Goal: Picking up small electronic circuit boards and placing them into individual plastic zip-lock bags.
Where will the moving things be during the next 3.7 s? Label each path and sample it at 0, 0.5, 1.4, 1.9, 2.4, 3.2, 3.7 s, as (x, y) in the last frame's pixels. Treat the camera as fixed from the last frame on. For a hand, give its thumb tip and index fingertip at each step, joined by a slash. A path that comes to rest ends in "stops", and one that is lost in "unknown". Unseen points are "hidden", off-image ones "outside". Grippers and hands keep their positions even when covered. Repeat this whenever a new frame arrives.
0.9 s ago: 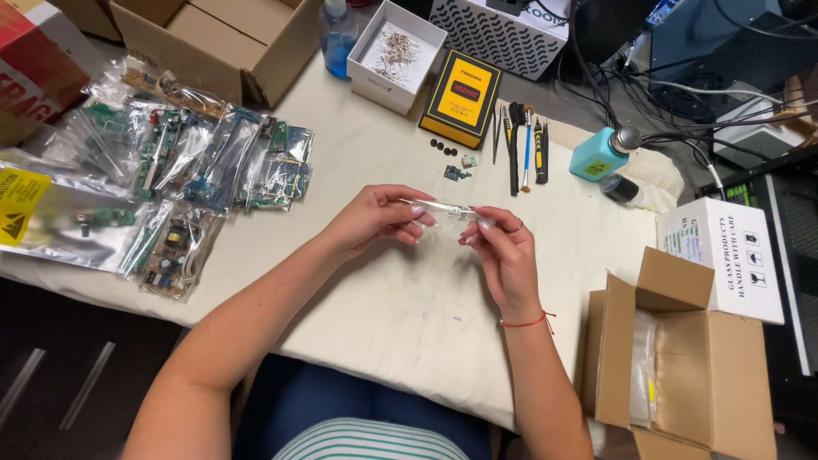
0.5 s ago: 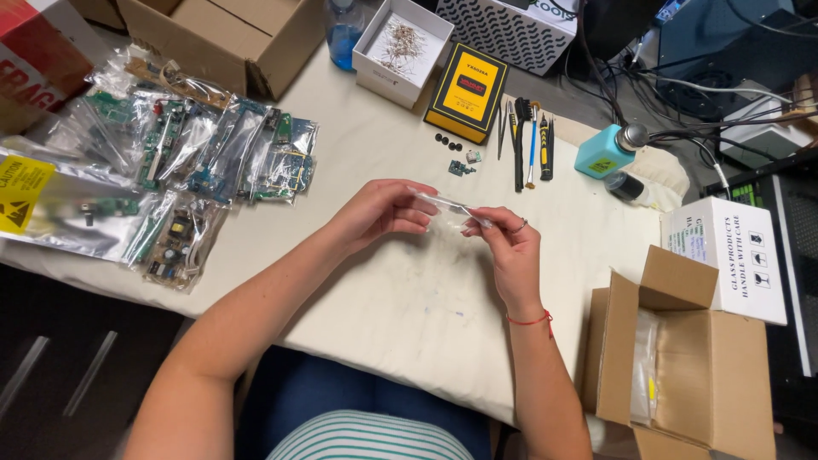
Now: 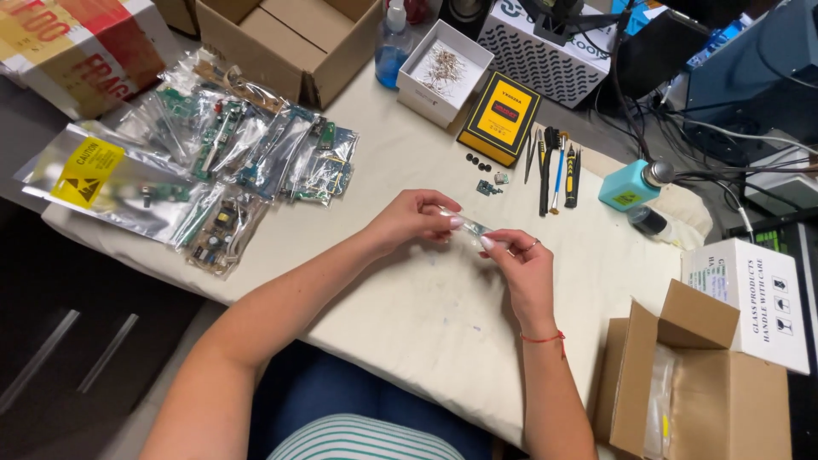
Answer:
small clear bag with circuit board: (469, 226) (472, 227) (451, 233) (342, 184) (157, 136) hidden hidden
left hand: (457, 224)/(459, 209) (457, 226)/(458, 213) (425, 221)/(428, 210) (349, 270)/(356, 264) (305, 267)/(305, 264) (287, 256)/(294, 255) (324, 263)/(321, 259)
right hand: (482, 241)/(487, 232) (479, 242)/(494, 225) (468, 250)/(467, 243) (360, 191)/(359, 183) (162, 137)/(177, 124) (182, 151)/(192, 149) (364, 203)/(368, 206)

